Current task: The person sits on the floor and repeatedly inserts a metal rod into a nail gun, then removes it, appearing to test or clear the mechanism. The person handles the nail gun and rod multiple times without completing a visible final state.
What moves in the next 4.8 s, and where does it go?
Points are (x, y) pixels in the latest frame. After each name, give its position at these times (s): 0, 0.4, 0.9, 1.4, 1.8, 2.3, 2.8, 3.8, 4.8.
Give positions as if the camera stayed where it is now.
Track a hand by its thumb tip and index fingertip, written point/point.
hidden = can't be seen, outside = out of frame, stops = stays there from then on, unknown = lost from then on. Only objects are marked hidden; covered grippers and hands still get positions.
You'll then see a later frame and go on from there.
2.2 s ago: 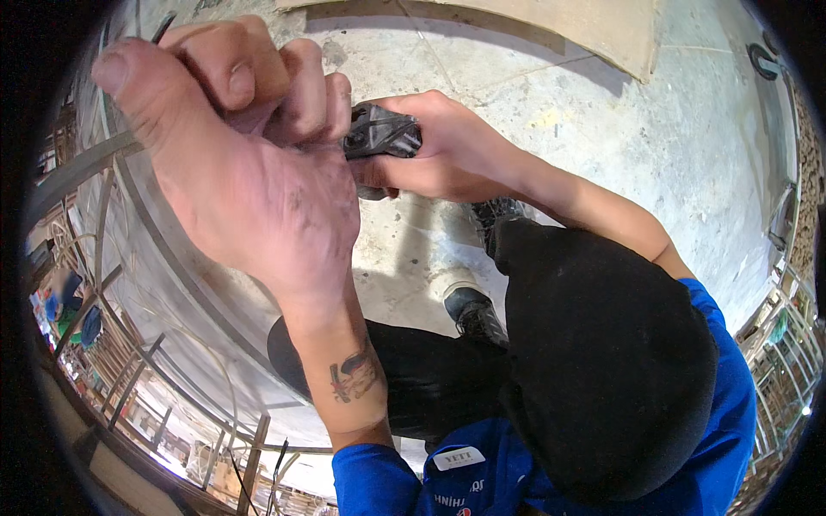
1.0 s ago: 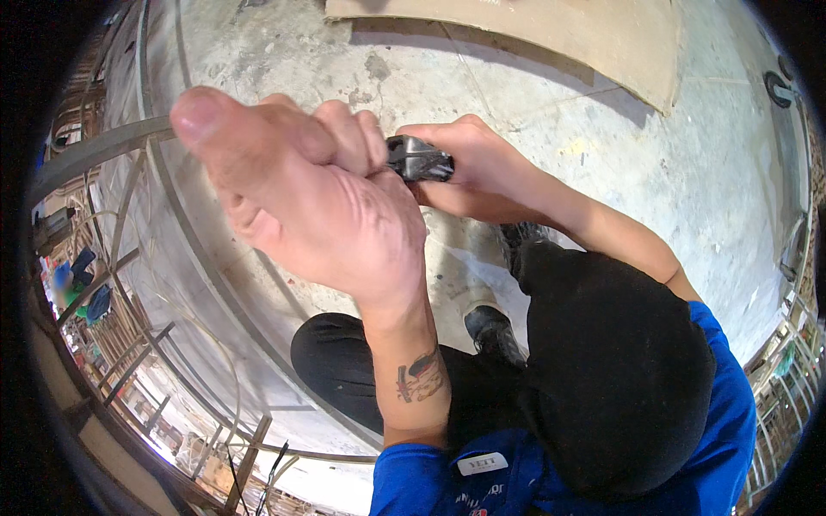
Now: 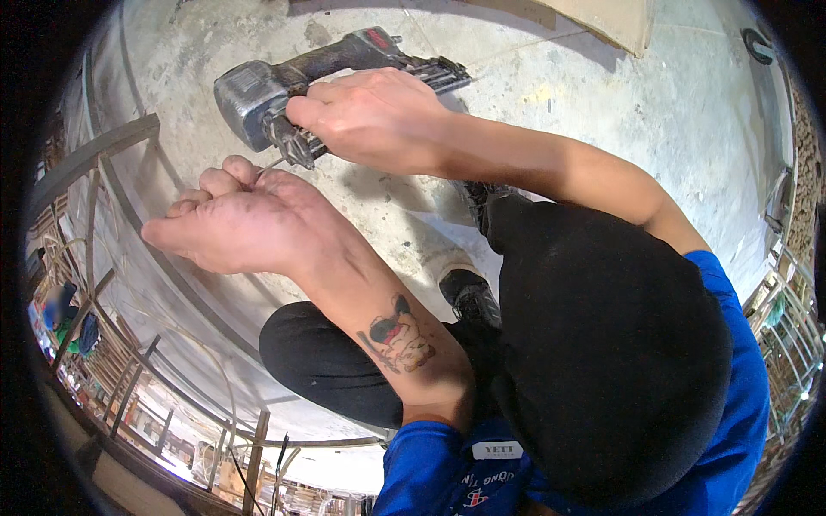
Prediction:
gray pneumatic nail gun: (310, 85) (303, 83) (291, 113) (291, 107) (298, 96) (287, 83) (293, 101) (310, 90) (274, 98)
thin L-shaped metal rod (hex key): (268, 168) (285, 150) (187, 153) (180, 154) (199, 125) (193, 119) (217, 146) (235, 134) (216, 112)
left hand: (151, 220)/(193, 208) (198, 211)/(224, 200) (93, 235)/(104, 191) (74, 253)/(107, 159) (84, 198)/(100, 152) (91, 187)/(128, 186) (151, 207)/(188, 215) (166, 160)/(178, 134) (167, 116)/(157, 104)
right hand: (326, 124)/(316, 114) (327, 121)/(311, 102) (315, 147)/(309, 105) (318, 145)/(325, 100) (322, 136)/(332, 95) (337, 111)/(338, 84) (334, 113)/(326, 80) (339, 131)/(348, 102) (294, 134)/(307, 106)

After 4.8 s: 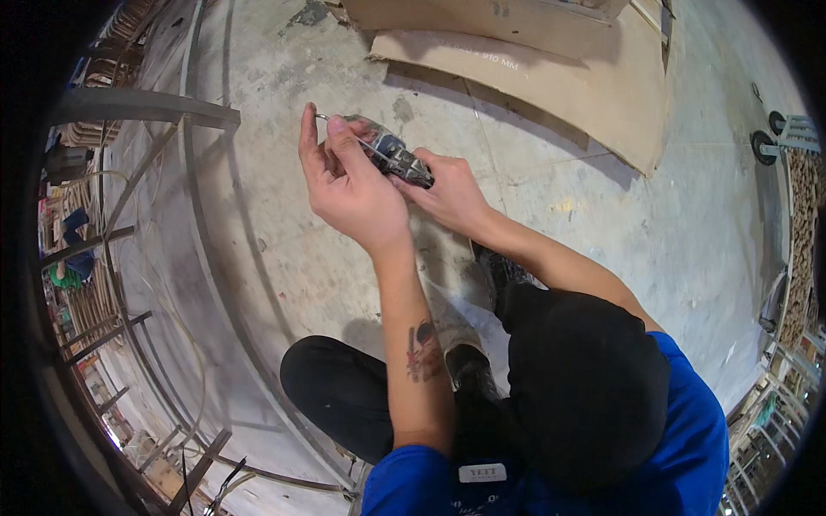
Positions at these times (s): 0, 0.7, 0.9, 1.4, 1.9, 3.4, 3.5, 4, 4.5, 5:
gray pneumatic nail gun: (385, 148) (398, 182) (397, 177) (387, 170) (403, 173) (402, 195) (403, 196) (396, 181) stops
thin L-shaped metal rod (hex key): (355, 138) (413, 219) (401, 201) (406, 184) (433, 160) hidden (367, 299) (394, 270) (432, 231) (483, 179)
left hand: (335, 120)/(317, 105) (424, 220)/(389, 201) (413, 206)/(383, 187) (418, 196)/(392, 174) (379, 183)/(399, 132) (387, 217)/(360, 181) (390, 209)/(362, 173) (383, 201)/(359, 164) (380, 198)/(358, 158) (376, 207)/(354, 165)
right hand: (392, 183)/(405, 165) (418, 220)/(422, 194) (428, 217)/(433, 174) (419, 206)/(408, 167) (418, 187)/(409, 163) (446, 252)/(431, 247) (431, 271)/(416, 268) (379, 299)/(373, 298) (388, 300)/(383, 299) (487, 169)/(472, 164)

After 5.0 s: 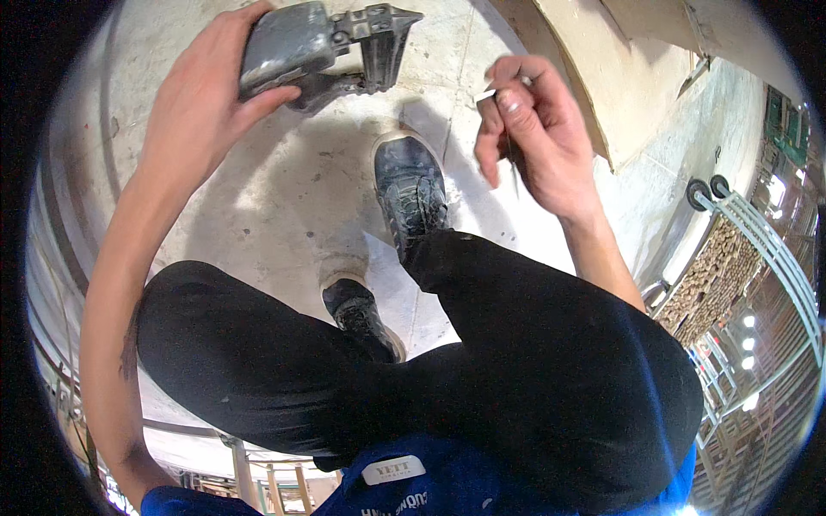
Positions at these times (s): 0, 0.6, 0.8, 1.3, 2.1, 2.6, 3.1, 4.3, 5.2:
gray pneumatic nail gun: (329, 49) (330, 88) (327, 94) (328, 103) (333, 101) (333, 99) (327, 106) (328, 92) (333, 83)
thin L-shaped metal rod (hex key): (503, 114) hidden hidden hidden hidden hidden hidden (398, 83) (402, 38)
left hand: (276, 87)/(266, 10) (266, 127)/(273, 52) (297, 141)/(283, 61) (291, 141)/(275, 67) (300, 145)/(286, 67) (285, 141)/(273, 68) (298, 142)/(274, 75) (301, 133)/(278, 65) (280, 121)/(286, 46)
right hand: (508, 98)/(479, 76) (417, 69)/(414, 74) (409, 72)/(414, 73) (401, 91)/(424, 79) (418, 112)/(423, 93) (419, 111)/(440, 95) (427, 116)/(415, 96) (386, 98)/(375, 69) (388, 87)/(394, 51)

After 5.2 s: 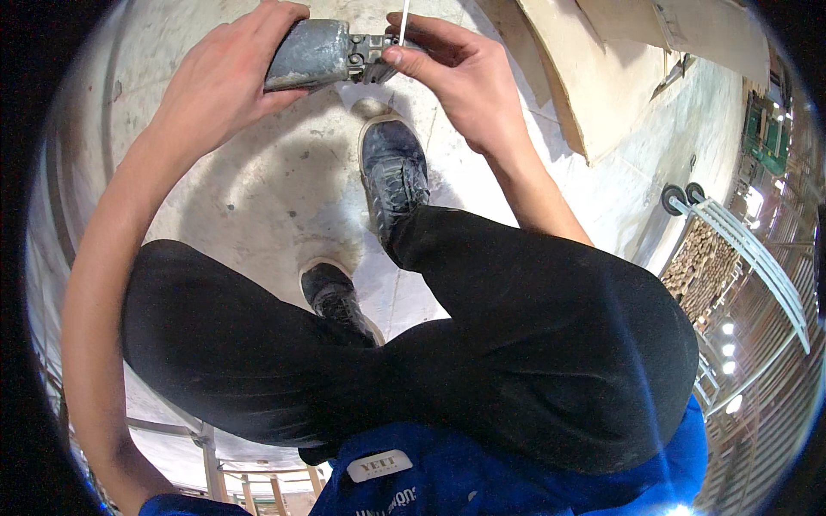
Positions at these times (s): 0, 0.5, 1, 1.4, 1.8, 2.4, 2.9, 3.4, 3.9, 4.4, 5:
gray pneumatic nail gun: (338, 54) (333, 53) (333, 54) (343, 59) (333, 66) (329, 46) (338, 38) (348, 39) (308, 21) (288, 23) (331, 24)
thin L-shaped metal rod (hex key): (405, 18) (324, 12) (346, 28) (348, 47) (338, 52) (336, 24) (337, 18) (372, 23) (326, 46) (340, 93) (309, 3)
left hand: (285, 85)/(305, 17) (281, 84)/(297, 16) (284, 86)/outside (290, 91)/(325, 21) (299, 45)/(307, 24) (303, 36)/(302, 3) (296, 14)/outside (275, 63)/(378, 26) (308, 125)/(318, 57) (343, 102)/(330, 81) outside
right hand: (389, 56)/(394, 32) (384, 55)/(368, 16) (384, 63)/(366, 23) (372, 80)/(387, 24) (352, 91)/(363, 63) (348, 71)/(367, 47) (353, 57)/(372, 42) (362, 58)/(379, 45) (313, 70)/(336, 44) (299, 74)/(319, 44) (328, 73)/(354, 52)

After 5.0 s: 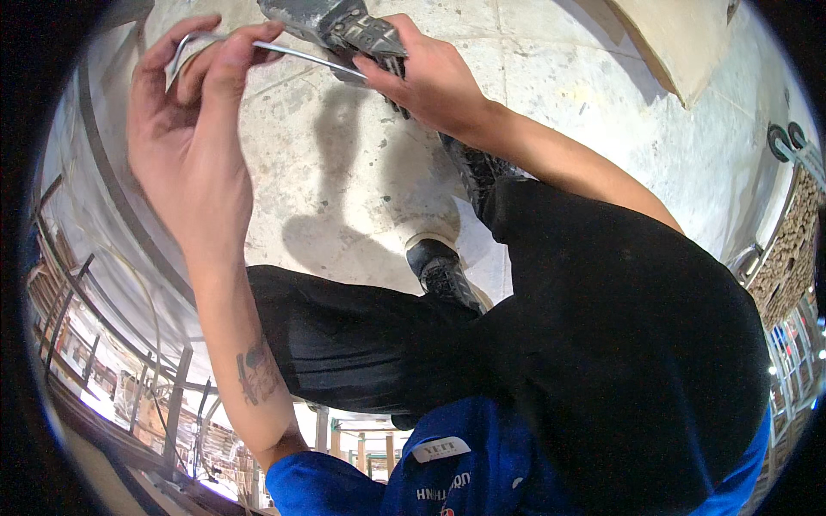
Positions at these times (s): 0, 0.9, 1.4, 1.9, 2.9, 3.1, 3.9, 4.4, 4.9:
gray pneumatic nail gun: (338, 26) (324, 55) (333, 56) (365, 61) (395, 47) (388, 38) (357, 42) (333, 24) outside
thin L-shaped metal rod (hex key): (268, 46) (295, 57) (302, 60) (269, 31) (323, 8) (312, 72) (308, 160) (278, 109) (225, 7)
left hand: (231, 48)/(228, 22) (282, 62)/(253, 15) (237, 101)/(300, 36) (203, 92)/(262, 79) (254, 3)/(339, 18) outside (319, 141)/(315, 135) (422, 94)/(409, 88) (207, 8)/(184, 6)
right hand: (358, 71)/(378, 41) (353, 101)/(349, 60) (355, 97)/(352, 56) (365, 82)/(365, 49) (376, 71)/(372, 35) (380, 55)/(390, 30) (368, 45)/(378, 24) (326, 9)/outside (338, 26)/outside

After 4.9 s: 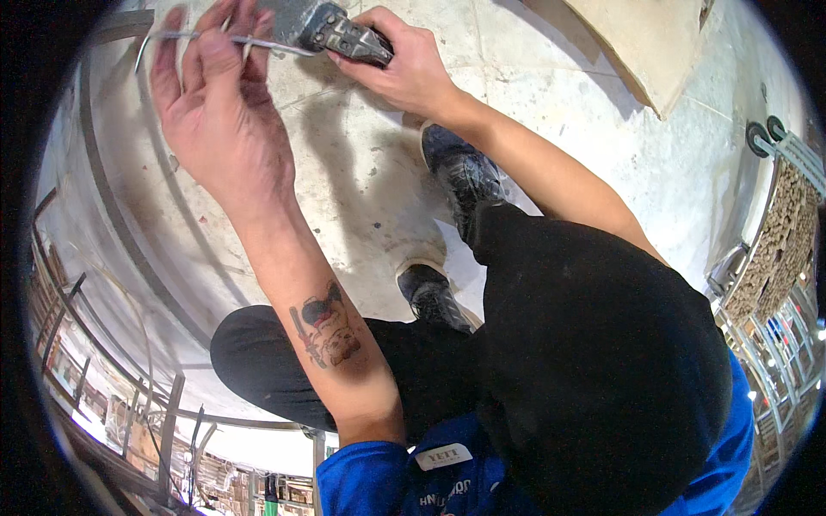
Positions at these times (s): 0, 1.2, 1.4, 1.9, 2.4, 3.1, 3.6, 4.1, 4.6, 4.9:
gray pneumatic nail gun: (323, 28) (338, 29) (340, 28) (337, 8) (331, 8) (334, 25) (311, 33) (301, 32) (301, 70) (293, 97)
thin L-shaped metal rod (hex key): (230, 39) (284, 4) (296, 4) hidden hidden (318, 20) (283, 30) (263, 46) (232, 139) (235, 186)
left hand: (215, 38)/(190, 32) (302, 5)/(233, 1) outside outside outside outside (249, 7)/(220, 15) (226, 26)/(219, 81) (173, 155)/(206, 183) (195, 216)/(216, 226)
right hand: (330, 61)/(345, 29) (333, 62)/(348, 28) (336, 62)/(353, 29) (341, 60)/(359, 27) (338, 78)/(356, 45) (330, 58)/(349, 27) (328, 71)/(340, 43) (325, 77)/(332, 45) (308, 110)/(301, 77) (309, 140)/(280, 113)

